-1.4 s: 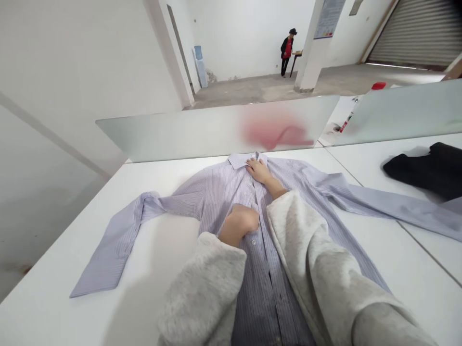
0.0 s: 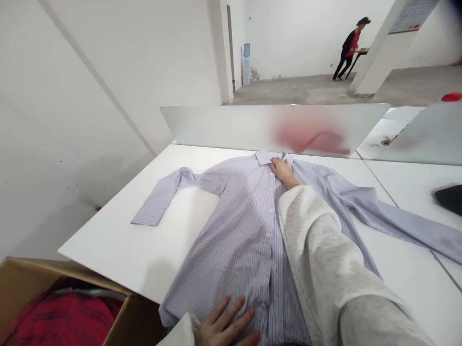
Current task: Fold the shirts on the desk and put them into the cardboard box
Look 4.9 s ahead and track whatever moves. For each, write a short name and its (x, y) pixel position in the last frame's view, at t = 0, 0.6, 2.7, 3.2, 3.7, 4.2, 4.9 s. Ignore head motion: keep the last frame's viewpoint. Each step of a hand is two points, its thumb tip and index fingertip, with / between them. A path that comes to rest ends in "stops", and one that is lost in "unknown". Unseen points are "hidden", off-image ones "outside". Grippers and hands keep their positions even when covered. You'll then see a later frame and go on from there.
lavender striped button-up shirt: (273, 231) (273, 230) (266, 233) (269, 234) (272, 251) (274, 247) (270, 236)
left hand: outside/(256, 333) (262, 341)/(260, 305) unknown
right hand: (270, 164)/(268, 161) (271, 164)/(268, 162) (274, 166)/(270, 164) (283, 172)/(279, 164) outside outside outside

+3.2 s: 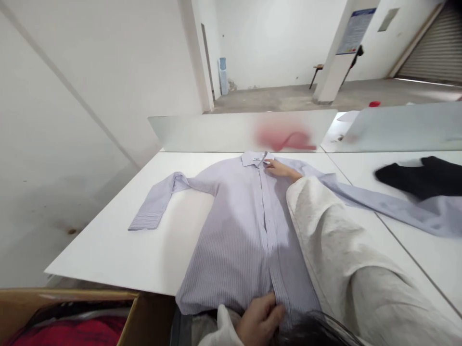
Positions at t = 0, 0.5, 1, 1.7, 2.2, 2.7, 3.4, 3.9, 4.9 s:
lavender striped button-up shirt: (261, 221) (266, 227) (267, 226) (262, 222) (261, 221) (261, 221) (264, 218) (263, 217) (267, 211)
left hand: (289, 305)/(284, 322) (275, 308)/(268, 321) (231, 303)/(233, 286) (190, 305)/(198, 291) (253, 221)/(256, 208) (261, 189)/(259, 187) (269, 187)/(263, 192) (262, 187)/(261, 188) (263, 171)/(260, 166)
right hand: (268, 168)/(264, 162) (386, 327)/(354, 298) outside/(390, 339) outside (275, 308)/(277, 273) (254, 294)/(258, 264) (263, 293)/(258, 265) (262, 294)/(258, 265) (261, 297)/(254, 273)

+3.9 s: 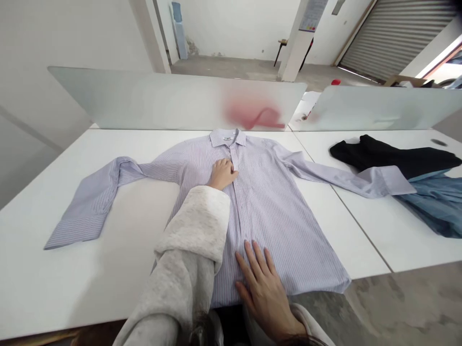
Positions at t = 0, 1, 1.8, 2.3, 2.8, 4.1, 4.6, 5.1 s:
left hand: (235, 170)/(233, 171) (235, 152)/(231, 147) (231, 148)/(231, 147) (228, 147)/(227, 143) (217, 201)/(218, 187) outside outside outside
right hand: (241, 280)/(235, 254) (239, 281)/(232, 261) (241, 285)/(233, 260) (241, 281)/(233, 258) (238, 278)/(232, 256) (235, 268)/(225, 255) (235, 269)/(225, 257) (236, 270)/(225, 259)

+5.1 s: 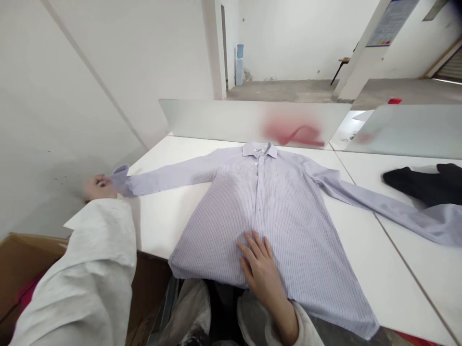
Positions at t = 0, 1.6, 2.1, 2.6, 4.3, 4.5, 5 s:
lavender striped button-up shirt: (260, 207) (256, 207) (257, 207) (258, 205) (254, 213) stops
left hand: (116, 172)/(115, 174) (216, 185)/(217, 185) unknown
right hand: (245, 258)/(237, 246) (263, 234)/(260, 221) (293, 252)/(293, 230) (297, 278)/(287, 256) outside (455, 235)/outside outside

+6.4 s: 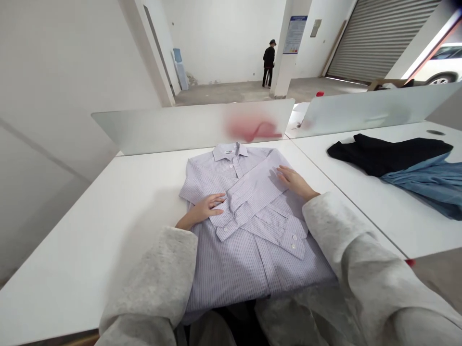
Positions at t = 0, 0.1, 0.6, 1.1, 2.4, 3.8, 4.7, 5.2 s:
lavender striped button-up shirt: (244, 211) (244, 211) (245, 210) (246, 209) (246, 209) (251, 216) (252, 221) (257, 238)
left hand: (224, 212)/(226, 195) (224, 213)/(227, 197) (215, 222)/(220, 219) (250, 234)/(256, 215) (245, 230)/(255, 216) (189, 310)/(187, 303) unknown
right hand: (280, 174)/(276, 169) (277, 177)/(273, 171) (283, 176)/(283, 166) (274, 185)/(270, 176) (283, 178)/(281, 171) (384, 282)/(377, 278) (356, 294)/(358, 304) (384, 344)/outside

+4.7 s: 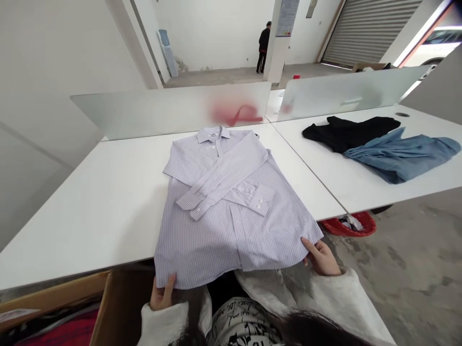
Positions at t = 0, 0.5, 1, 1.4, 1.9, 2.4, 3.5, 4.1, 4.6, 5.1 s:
lavender striped button-up shirt: (227, 194) (230, 207) (231, 222) (221, 170) (220, 173) (220, 173) (220, 173) (220, 173) (221, 199) (220, 197)
right hand: (301, 239)/(304, 248) (314, 268)/(325, 298) (327, 233)/(322, 236) (291, 122)/(286, 127) (239, 157)/(237, 153) (245, 155)/(247, 149) (254, 162)/(256, 154) (236, 185)/(234, 173) (256, 220)/(244, 201) (220, 174)/(214, 169)

